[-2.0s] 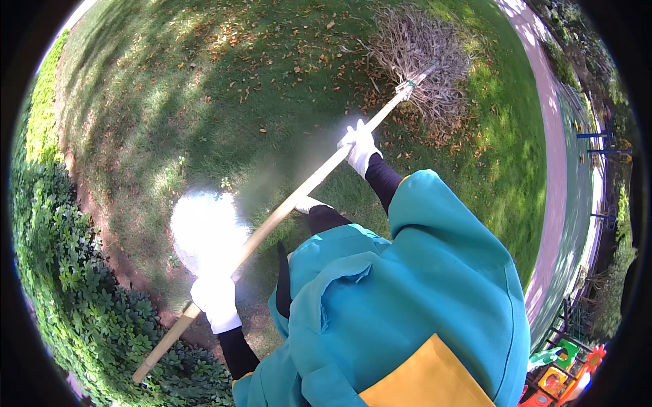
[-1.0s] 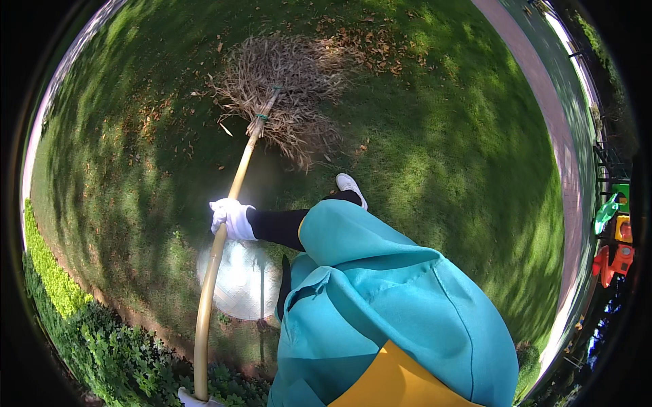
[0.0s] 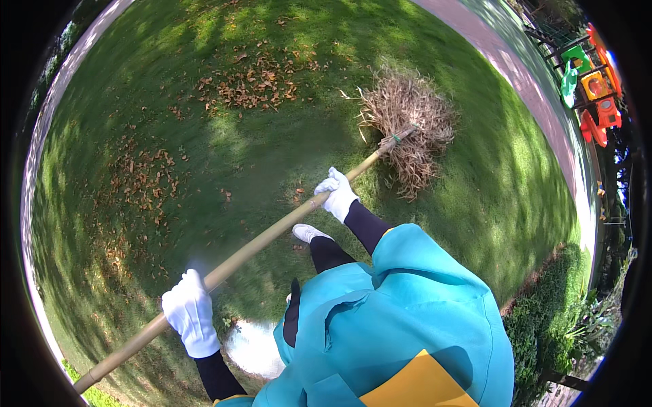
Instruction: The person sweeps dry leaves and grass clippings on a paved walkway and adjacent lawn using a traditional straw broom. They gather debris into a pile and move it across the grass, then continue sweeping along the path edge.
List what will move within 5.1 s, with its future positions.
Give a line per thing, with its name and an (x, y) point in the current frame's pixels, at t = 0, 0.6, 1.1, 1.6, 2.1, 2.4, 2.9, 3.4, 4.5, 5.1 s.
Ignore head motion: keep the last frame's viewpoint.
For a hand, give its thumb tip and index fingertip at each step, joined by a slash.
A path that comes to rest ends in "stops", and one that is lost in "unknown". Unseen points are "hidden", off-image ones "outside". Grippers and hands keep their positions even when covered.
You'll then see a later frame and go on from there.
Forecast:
straw broom with bamboo handle: (361, 169) (220, 209) (145, 215) (292, 117) (338, 91) (248, 122) (139, 136) (221, 55) (127, 90) (249, 12)
pile of dry leaves: (141, 178) (141, 178) (115, 204) (130, 182) (130, 182) (130, 182) (115, 134) (117, 112) (108, 107) (125, 159)
left hand: (191, 284)/(195, 289) outside (272, 388)/(266, 391) (224, 320)/(217, 319) (181, 202)/(182, 195) (254, 349)/(231, 346) (243, 312)/(220, 305) (132, 232)/(123, 213) (143, 211)/(134, 207) (125, 93)/(123, 91)
right hand: (330, 169)/(334, 180) (217, 264)/(221, 267) (167, 280)/(177, 283) (264, 156)/(272, 165) (307, 121)/(314, 127) (232, 180)/(235, 177) (150, 192)/(159, 192) (193, 95)/(196, 100) (126, 129)/(126, 130) (224, 35)/(226, 38)

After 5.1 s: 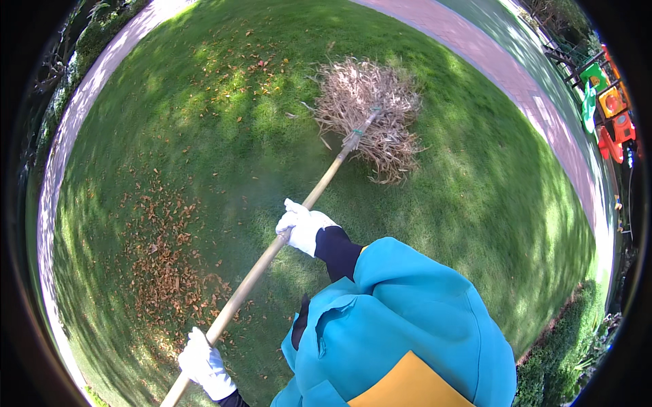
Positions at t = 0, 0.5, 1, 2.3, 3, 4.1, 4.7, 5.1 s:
straw broom with bamboo handle: (326, 179) (276, 150) (165, 175) (170, 113) (197, 56) (143, 81) (194, 23) (209, 15)
left hand: (203, 341)/(197, 336) (195, 348)/(188, 338) (252, 356)/(249, 363) (151, 248)/(140, 254) (136, 191)/(127, 185) (173, 130)/(164, 133) (122, 87)/(122, 85) (126, 60)/(127, 57)
right hand: (289, 201)/(294, 211) (248, 204)/(253, 206) (173, 227)/(180, 227) (171, 163)/(173, 158) (174, 92)/(176, 95) (141, 107)/(146, 106) (181, 53)/(182, 53) (192, 47)/(195, 43)

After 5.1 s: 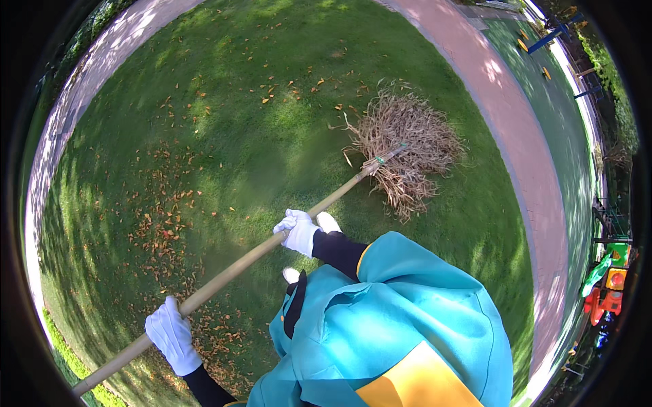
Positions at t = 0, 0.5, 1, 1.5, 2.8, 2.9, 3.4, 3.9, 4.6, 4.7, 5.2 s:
straw broom with bamboo handle: (344, 189) (198, 202) (195, 169) (377, 111) (253, 28) (274, 18) (223, 23) (172, 22) outside outside (150, 9)
left hand: (176, 315)/(175, 312) (270, 401)/(260, 399) (245, 381)/(231, 377) (222, 182)/(224, 167) (147, 150)/(140, 137) (152, 98)/(153, 89) (148, 79)/(144, 76) (197, 58)/(188, 63) (141, 22)/(137, 20) (153, 11)/(149, 11) outside/(174, 6)
right hand: (287, 212)/(296, 219) (205, 265)/(212, 267) (189, 247)/(196, 254) (338, 123)/(341, 131) (221, 66)/(227, 69) (247, 52)/(253, 54) (202, 57)/(210, 53) (168, 43)/(174, 43) (185, 22)/(189, 18) (177, 28)/(180, 23) (149, 22)/(153, 19)

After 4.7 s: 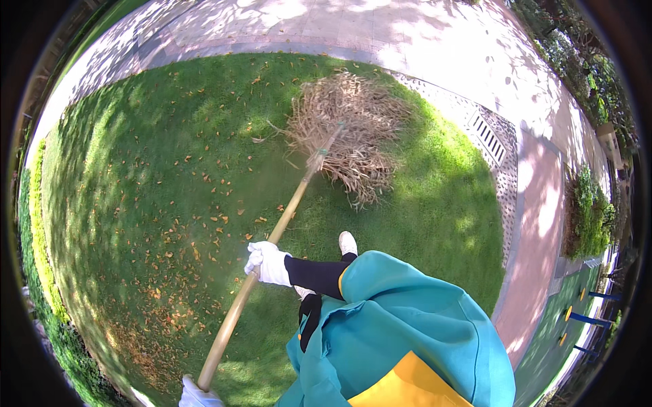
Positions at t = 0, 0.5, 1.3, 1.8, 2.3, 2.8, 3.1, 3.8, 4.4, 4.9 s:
straw broom with bamboo handle: (297, 194) (232, 118) (290, 63) (208, 40) (255, 31) (205, 18) (206, 25) (366, 75) (233, 13) outside
left hand: (199, 381)/(192, 375) (252, 356)/(235, 351) (167, 169)/(162, 155) (216, 146)/(197, 144) (159, 114)/(154, 106) (239, 57)/(223, 56) (323, 62)/(309, 62) (497, 16)/(503, 19) (338, 7)/(341, 3) (405, 0)/(400, 0)
right hand: (252, 242)/(258, 247) (211, 187)/(218, 193) (259, 105)/(266, 105) (196, 79)/(202, 80) (237, 69)/(243, 65) (207, 48)/(213, 46) (210, 46)/(216, 43) (405, 50)/(403, 42) (241, 33)/(246, 32) (258, 15)/(264, 14)

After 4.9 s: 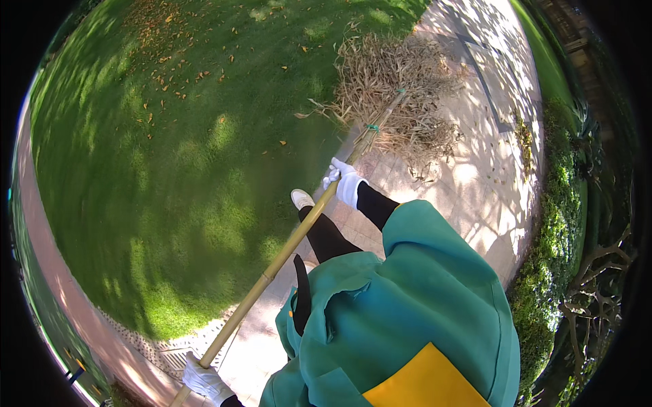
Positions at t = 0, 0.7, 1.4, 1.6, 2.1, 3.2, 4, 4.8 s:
straw broom with bamboo handle: (357, 151) (314, 247) (450, 116) (381, 124) (232, 206) (379, 23) (183, 228) (223, 22)
left hand: (197, 363)/(191, 355) outside (296, 300)/(293, 289) (260, 372)/(254, 367) outside (185, 105)/(189, 91) outside (124, 171)/(121, 169)
right hand: (335, 158)/(333, 167) (297, 277)/(303, 284) (421, 122)/(421, 130) (356, 139)/(358, 149) (229, 237)/(238, 243) (380, 50)/(380, 54) (197, 265)/(206, 269) (236, 47)/(235, 49)

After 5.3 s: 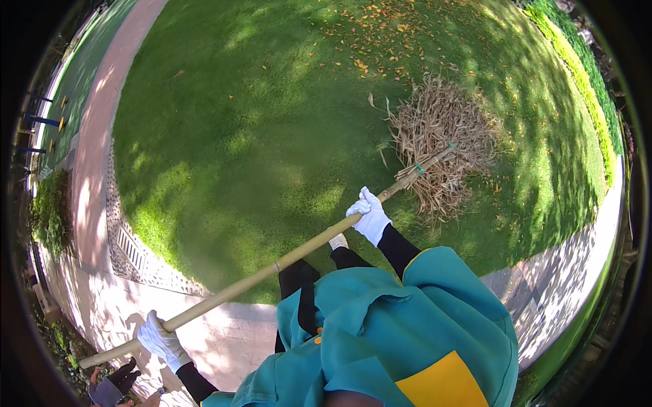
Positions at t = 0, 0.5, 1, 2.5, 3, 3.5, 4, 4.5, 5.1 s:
straw broom with bamboo handle: (392, 189) (199, 196) (234, 142) (434, 41) (298, 23) (282, 7) outside (400, 10) (467, 51)
left hand: (159, 320)/(153, 311) outside (124, 222)/(123, 225) (238, 3)/outside (77, 136)/(73, 129) unknown
right hand: (367, 187)/(367, 198) (188, 220)/(192, 226) (294, 111)/(298, 117) (431, 76)/(428, 79) (271, 32)/(269, 36) (264, 7)/(263, 10) outside (379, 0)/(375, 1) (446, 56)/(442, 56)

